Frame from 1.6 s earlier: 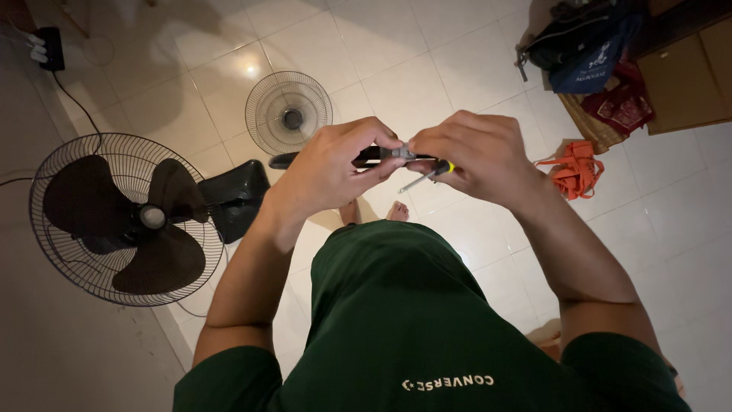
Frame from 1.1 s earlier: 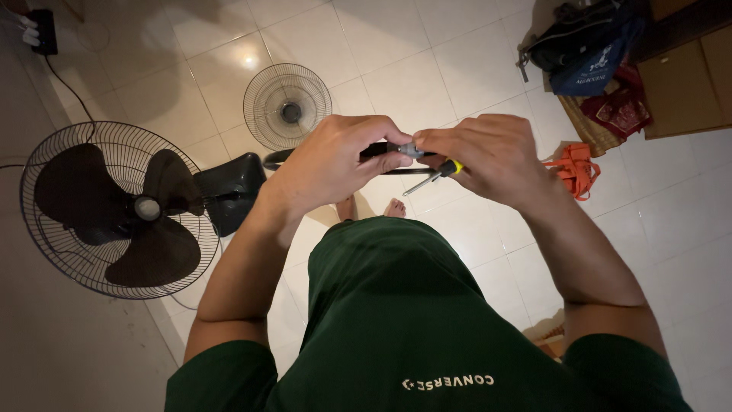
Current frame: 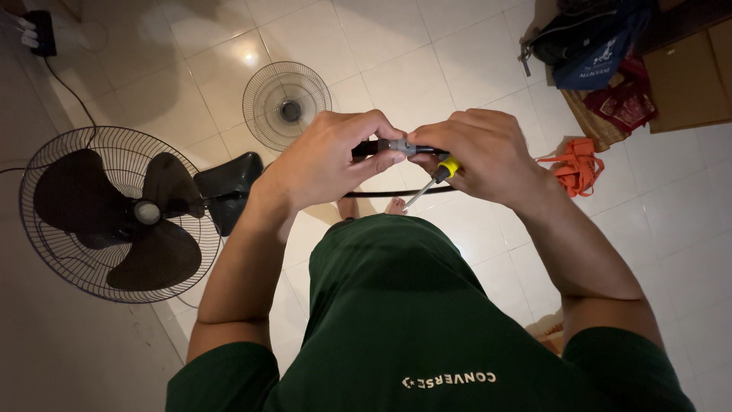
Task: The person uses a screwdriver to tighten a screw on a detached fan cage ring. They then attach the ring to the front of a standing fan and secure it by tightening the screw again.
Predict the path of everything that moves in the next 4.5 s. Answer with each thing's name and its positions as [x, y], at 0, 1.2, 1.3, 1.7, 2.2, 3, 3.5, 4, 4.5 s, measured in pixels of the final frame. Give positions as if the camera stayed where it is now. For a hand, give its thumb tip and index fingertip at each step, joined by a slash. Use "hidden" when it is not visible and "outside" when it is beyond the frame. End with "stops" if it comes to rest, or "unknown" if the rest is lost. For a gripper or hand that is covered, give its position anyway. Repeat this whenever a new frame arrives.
black fan cage ring with grey clamp: [396, 147] [399, 142] [399, 142] [402, 143] [396, 142] [394, 148] [389, 143] [391, 144] [392, 117]
yellow and black screwdriver: [444, 171] [457, 164] [457, 165] [452, 164] [450, 165] [451, 163] [436, 156] [436, 149] [434, 115]
left hand: [402, 158]/[396, 140] [397, 152]/[402, 133] [397, 151]/[402, 133] [399, 152]/[397, 138] [407, 155]/[400, 135] [406, 161]/[400, 144] [399, 155]/[394, 138] [399, 156]/[391, 138] [388, 128]/[400, 106]
right hand: [411, 162]/[416, 139] [425, 160]/[421, 132] [425, 158]/[420, 132] [420, 161]/[415, 135] [419, 161]/[415, 135] [411, 155]/[418, 142] [406, 152]/[412, 135] [409, 155]/[409, 128] [407, 124]/[411, 107]

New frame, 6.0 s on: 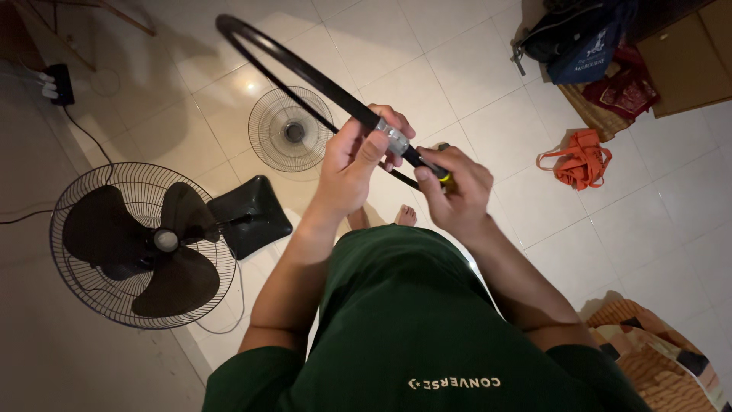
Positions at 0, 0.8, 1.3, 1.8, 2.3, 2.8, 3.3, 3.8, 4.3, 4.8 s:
black fan cage ring with grey clamp: [380, 126] [405, 159] [403, 168] [389, 164] [386, 153] [381, 148] [384, 152] [386, 164] stops
yellow and black screwdriver: [437, 172] [462, 180] [463, 184] [459, 183] [469, 179] [472, 170] [470, 165] [464, 163] stops
left hand: [374, 139]/[395, 125] [425, 182]/[430, 154] [424, 192]/[426, 165] [403, 184]/[408, 156] [388, 166]/[399, 150] [397, 160]/[397, 141] [373, 142]/[383, 143] [376, 151]/[386, 155] stops
right hand: [418, 166]/[424, 151] [440, 177]/[442, 159] [440, 179]/[445, 163] [438, 182]/[440, 165] [441, 179]/[445, 159] [447, 174]/[466, 152] [446, 168]/[459, 148] [452, 167]/[450, 150] stops

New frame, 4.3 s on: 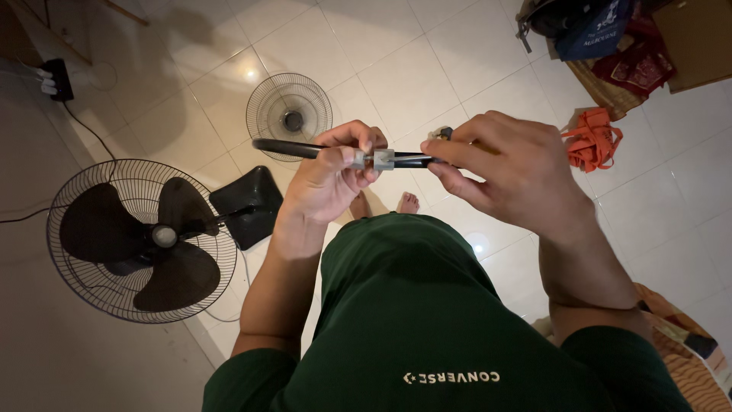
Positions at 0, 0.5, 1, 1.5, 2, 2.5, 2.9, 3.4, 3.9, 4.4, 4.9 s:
black fan cage ring with grey clamp: [366, 159] [365, 159] [361, 157] [357, 156] [354, 155] [351, 151] [350, 149] [353, 150] [359, 155] [356, 160] [344, 155]
yellow and black screwdriver: [444, 157] [444, 156] [437, 154] [431, 149] [428, 145] [423, 138] [426, 137] [425, 141] [430, 143] [430, 148] [423, 159]
left hand: [354, 150]/[363, 151] [353, 148]/[363, 151] [350, 149]/[360, 149] [346, 146]/[360, 148] [345, 146]/[358, 147] [342, 141]/[355, 142] [340, 141]/[353, 140] [343, 140]/[356, 140] [349, 146]/[360, 146] stops
right hand: [431, 167]/[430, 149] [434, 167]/[432, 147] [429, 166]/[434, 144] [424, 164]/[427, 138] [421, 164]/[425, 142] [418, 154]/[428, 138] [417, 156]/[423, 136] [418, 157]/[423, 144] [424, 161]/[432, 139] [423, 165]/[431, 143] [402, 172]/[410, 151]

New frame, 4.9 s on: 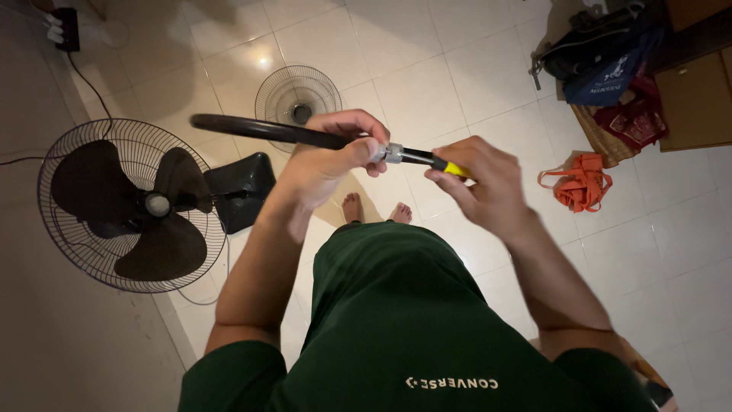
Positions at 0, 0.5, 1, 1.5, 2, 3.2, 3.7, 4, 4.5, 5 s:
black fan cage ring with grey clamp: [375, 149] [382, 109] [414, 122] [418, 116] [416, 105] [413, 116] [407, 113] [399, 106] [398, 103] [386, 89]
yellow and black screwdriver: [447, 167] [433, 164] [444, 162] [440, 169] [443, 165] [435, 164] [432, 166] [431, 161] [428, 157] [426, 149]
left hand: [379, 142]/[384, 143] [405, 129]/[407, 112] [446, 151]/[442, 137] [451, 147]/[446, 133] [445, 139]/[446, 128] [443, 142]/[441, 127] [435, 142]/[435, 126] [429, 136]/[431, 122] [429, 134]/[429, 121] [418, 119]/[420, 108]
right hand: [424, 176]/[436, 157] [414, 157]/[425, 150] [443, 167]/[442, 150] [443, 183]/[437, 162] [436, 170]/[436, 156] [434, 176]/[436, 146] [434, 169]/[434, 155] [426, 171]/[418, 153] [428, 167]/[418, 150] [426, 157]/[418, 142]

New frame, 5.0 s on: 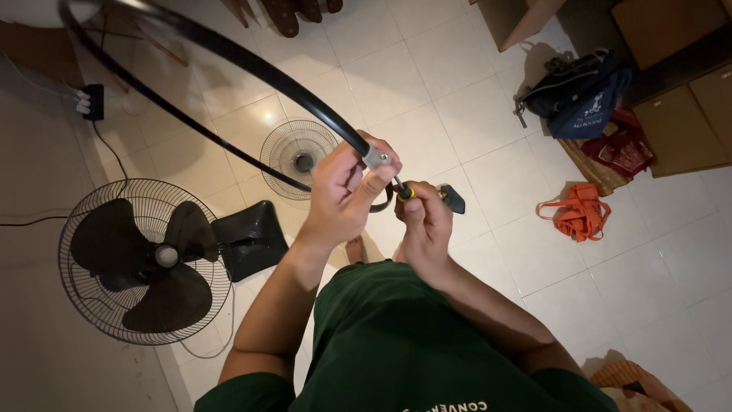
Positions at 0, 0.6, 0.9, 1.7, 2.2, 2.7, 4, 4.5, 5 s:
black fan cage ring with grey clamp: [363, 148] [359, 144] [357, 136] [374, 152] [377, 146] [383, 165] [370, 146] [377, 150] [379, 144]
left hand: [390, 170]/[393, 161] [385, 164]/[391, 153] [383, 158]/[391, 149] [403, 171]/[405, 162] [404, 167]/[400, 156] [412, 186]/[409, 170] [393, 167]/[394, 156] [401, 169]/[402, 158] [400, 164]/[404, 155]
right hand: [408, 199]/[400, 186] [395, 203]/[414, 178] [406, 192]/[407, 182] [409, 194]/[425, 180] [403, 194]/[412, 178] [397, 194]/[403, 184] [407, 195]/[403, 176] stops

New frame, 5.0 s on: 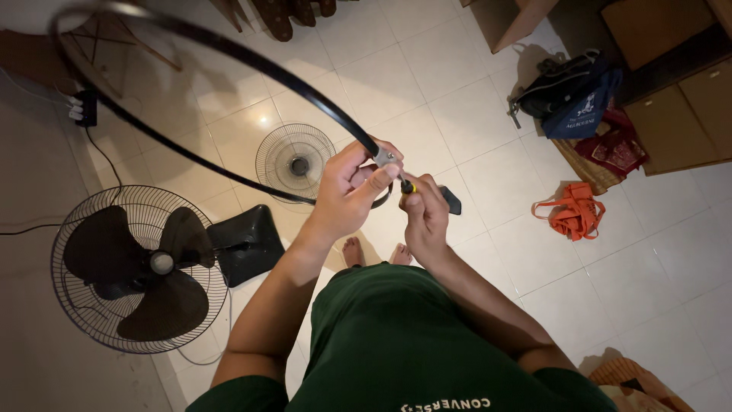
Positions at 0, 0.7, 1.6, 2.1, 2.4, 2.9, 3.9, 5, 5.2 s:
black fan cage ring with grey clamp: [372, 149] [368, 151] [357, 153] [357, 161] [360, 168] [371, 155] [371, 163] [361, 168] [322, 181]
yellow and black screwdriver: [408, 188] [410, 195] [406, 196] [414, 195] [412, 188] [400, 190] [404, 191] [400, 190] [380, 190]
left hand: [393, 169]/[398, 159] [391, 171]/[395, 159] [379, 171]/[386, 158] [382, 176]/[386, 158] [385, 179]/[385, 166] [393, 174]/[391, 164] [391, 182]/[392, 170] [387, 180]/[384, 172] [350, 186]/[347, 174]
right hand: [407, 194]/[400, 176] [400, 197]/[411, 185] [394, 198]/[401, 188] [399, 194]/[410, 183] [400, 192]/[408, 175] [389, 195]/[399, 182] [399, 195]/[402, 181] [391, 195]/[393, 182] [369, 197]/[371, 183]

